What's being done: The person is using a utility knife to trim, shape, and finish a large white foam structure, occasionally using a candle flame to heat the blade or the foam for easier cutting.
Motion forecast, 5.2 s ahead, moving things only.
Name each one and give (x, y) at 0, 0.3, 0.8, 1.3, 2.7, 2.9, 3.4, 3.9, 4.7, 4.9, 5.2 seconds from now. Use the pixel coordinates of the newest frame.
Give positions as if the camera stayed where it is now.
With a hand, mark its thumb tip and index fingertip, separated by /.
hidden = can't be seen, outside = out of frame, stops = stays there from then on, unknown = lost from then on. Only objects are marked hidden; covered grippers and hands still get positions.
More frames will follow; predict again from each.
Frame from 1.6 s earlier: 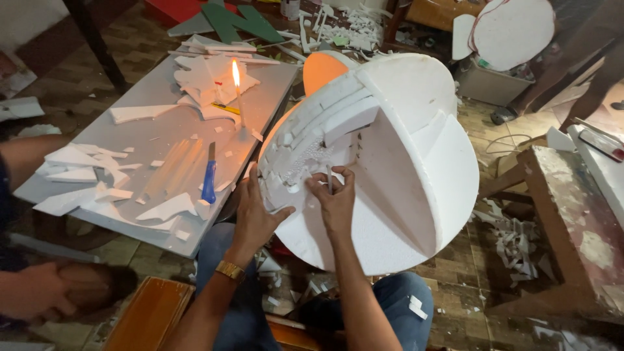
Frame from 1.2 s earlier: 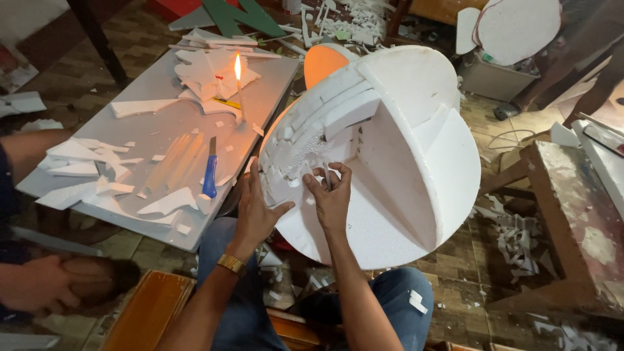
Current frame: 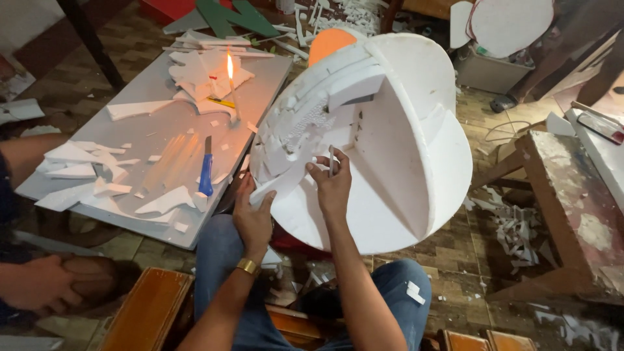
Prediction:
translucent glue stick: (331, 161) (333, 160) (330, 152) (329, 146) (324, 155) (324, 154) (326, 153) (329, 154) (327, 157) (337, 161) (348, 159)
long white foam strip: (282, 181) (281, 180) (284, 177) (283, 176) (290, 170) (290, 169) (290, 173) (292, 176) (291, 176) (293, 178) (290, 189)
left hand: (277, 192)/(254, 177) (274, 191)/(251, 176) (282, 186)/(247, 158) (283, 186)/(249, 159) (297, 172)/(255, 134) (298, 172)/(255, 132) (295, 180)/(258, 136) (295, 185)/(259, 136) (296, 184)/(257, 136) (293, 188)/(255, 134) (267, 193)/(247, 141)
right hand: (307, 167)/(330, 150) (308, 166)/(331, 149) (305, 156)/(328, 139) (302, 146)/(328, 132) (304, 152)/(324, 141) (303, 150)/(325, 140) (304, 151)/(327, 140) (306, 152)/(329, 140) (304, 157)/(330, 146) (316, 159)/(339, 148) (327, 159)/(345, 145)

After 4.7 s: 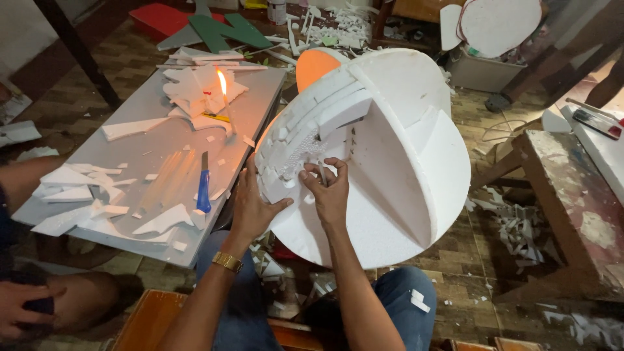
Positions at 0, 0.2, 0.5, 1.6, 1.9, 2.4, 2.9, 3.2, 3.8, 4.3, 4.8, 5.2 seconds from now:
translucent glue stick: (323, 173) (333, 176) (344, 174) (332, 174) (342, 174) (338, 174) (338, 177) (337, 179) (335, 178) (331, 177) (322, 176) (323, 176)
long white foam strip: (288, 193) (289, 194) (287, 205) (291, 196) (292, 195) (290, 200) (285, 202) (284, 205) (286, 204) (289, 197) stops
left hand: (292, 201)/(251, 154) (290, 205)/(249, 153) (264, 211)/(242, 160) (282, 213)/(246, 169) (282, 212)/(245, 166) (280, 220)/(245, 170) (264, 232)/(254, 220) (261, 227)/(251, 218) (262, 225)/(253, 218) (270, 219)/(249, 196) (278, 214)/(249, 176) (286, 212)/(247, 168)
right hand: (299, 174)/(325, 161) (311, 175)/(334, 163) (322, 175)/(340, 160) (308, 176)/(327, 158) (323, 169)/(329, 171) (328, 170)/(322, 174) (318, 180)/(323, 167) (315, 184)/(323, 168) (315, 183)/(319, 171) (310, 179)/(317, 167) (300, 174)/(305, 169) (301, 179)/(306, 169)

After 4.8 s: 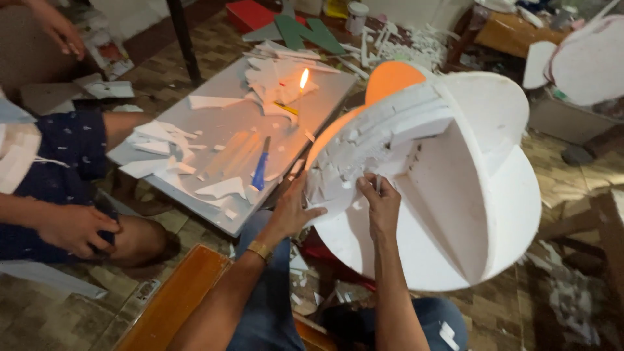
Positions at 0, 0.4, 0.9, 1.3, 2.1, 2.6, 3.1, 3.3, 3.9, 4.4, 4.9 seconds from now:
large white foam structure: (423, 178) (421, 176) (425, 173) (419, 176) (411, 175) stops
blue utility knife: (261, 165) (261, 165) (261, 165) (261, 165) (256, 163) (234, 153) (345, 229) (337, 238) (323, 240) (318, 233) (319, 234)
translucent glue stick: (378, 185) (378, 186) (383, 192) (392, 193) hidden hidden (265, 165) stops
left hand: (324, 213)/(306, 171) (334, 213)/(306, 163) (326, 223)/(307, 166) (322, 219)/(303, 168) (256, 175)/(250, 177) (243, 182)/(238, 177) (302, 231)/(292, 207) (305, 227)/(304, 216) (307, 225)/(305, 216) stops
right hand: (357, 179)/(361, 175) (356, 184)/(363, 176) (360, 190)/(371, 177) (377, 186)/(380, 181) (284, 161)/(294, 150) (268, 146)/(260, 154) (351, 254)/(355, 240) (349, 257)/(343, 247) (333, 268)/(336, 241) (325, 260)/(328, 234) (325, 260)/(330, 240)

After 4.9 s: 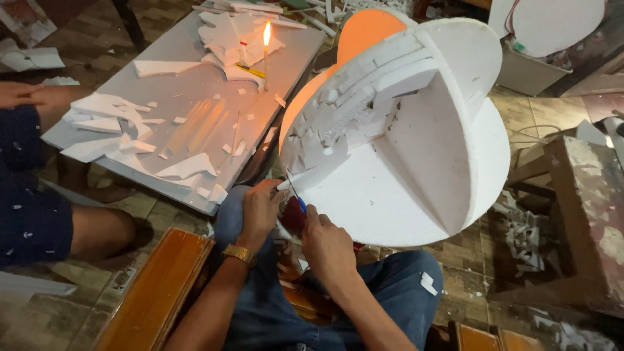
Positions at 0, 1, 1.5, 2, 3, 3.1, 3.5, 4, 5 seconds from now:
blue utility knife: (301, 204) (296, 199) (298, 203) (292, 199) (297, 208) (302, 219) (299, 214) (293, 202) (294, 201)
small white foam offcut: (283, 185) (284, 187) (284, 187) (283, 188) (278, 182) (269, 175) hidden hidden hidden
left hand: (287, 191)/(282, 185) (285, 193)/(284, 186) (285, 194)/(284, 188) (284, 193)/(283, 189) (281, 187)/(280, 180) (277, 183)/(268, 169) (288, 157)/(265, 121) (300, 185)/(284, 134) (300, 183)/(282, 127)
right hand: (308, 229)/(311, 208) (305, 224)/(305, 201) (313, 231)/(310, 205) (307, 221)/(303, 200) (309, 232)/(308, 219) (315, 241)/(314, 228) (310, 236)/(309, 213) (309, 229)/(304, 201) (310, 226)/(304, 200)

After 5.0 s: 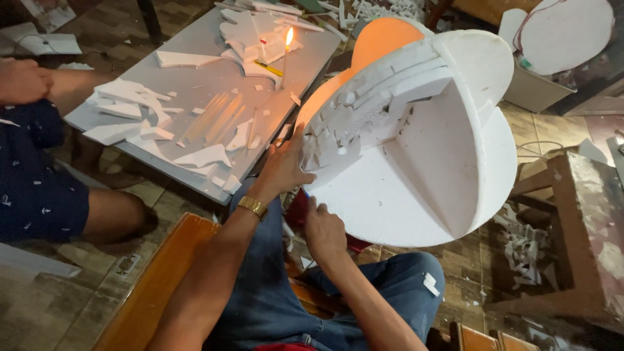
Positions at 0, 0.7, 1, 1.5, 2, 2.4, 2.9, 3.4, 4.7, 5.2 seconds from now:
large white foam structure: (407, 137) (408, 139) (423, 139) (425, 135) (421, 135) (421, 138) (419, 133) (414, 134) stops
blue utility knife: (307, 196) (374, 219) (389, 192) (358, 168) (373, 169) (360, 169) (356, 169) (390, 179) (393, 185) (395, 186)
long white foam strip: (333, 169) (328, 169) (340, 162) (347, 152) (349, 159) (343, 161) (337, 163) stops
left hand: (313, 180)/(300, 124) (318, 181)/(290, 135) (336, 169)/(280, 117) (341, 160)/(304, 119) (344, 166)/(298, 117) (336, 173)/(299, 125) (327, 178)/(298, 131) (324, 176)/(296, 133) (134, 112)/(120, 112) (163, 96)/(152, 85)
right hand: (319, 223)/(315, 197) (385, 244)/(381, 233) (385, 201)/(379, 201) (358, 166)/(349, 169) (358, 165)/(369, 153) (349, 160)/(355, 166) (348, 169)/(350, 167) (389, 186)/(392, 181) (385, 206)/(400, 188) (390, 196)/(401, 183)

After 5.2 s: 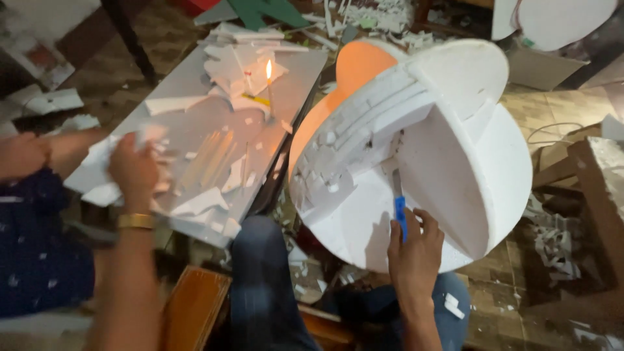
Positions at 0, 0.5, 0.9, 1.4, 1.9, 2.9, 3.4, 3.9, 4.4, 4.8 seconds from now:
translucent glue stick: (246, 160) (246, 157) (246, 155) (266, 88) (264, 84) (267, 85) (267, 84) (267, 83) (268, 82) (233, 80)
white foam wedge: (151, 134) (211, 201) (223, 216) (228, 212) (231, 212) (234, 211) stops
left hand: (148, 146)/(135, 137) (218, 214)/(215, 212) (228, 228)/(223, 218) (231, 224)/(228, 216) (234, 223)/(231, 215) (237, 223)/(234, 217) (237, 222)/(234, 217) (238, 222)/(236, 216) stops
right hand: (395, 226)/(405, 209) (240, 181)/(244, 174) (245, 170)/(255, 171) (264, 97)/(253, 101) (263, 98)/(252, 101) (265, 103)/(257, 106) (265, 100)/(259, 104) (266, 100)/(260, 105) (268, 103)/(259, 104) (242, 109)/(234, 113)

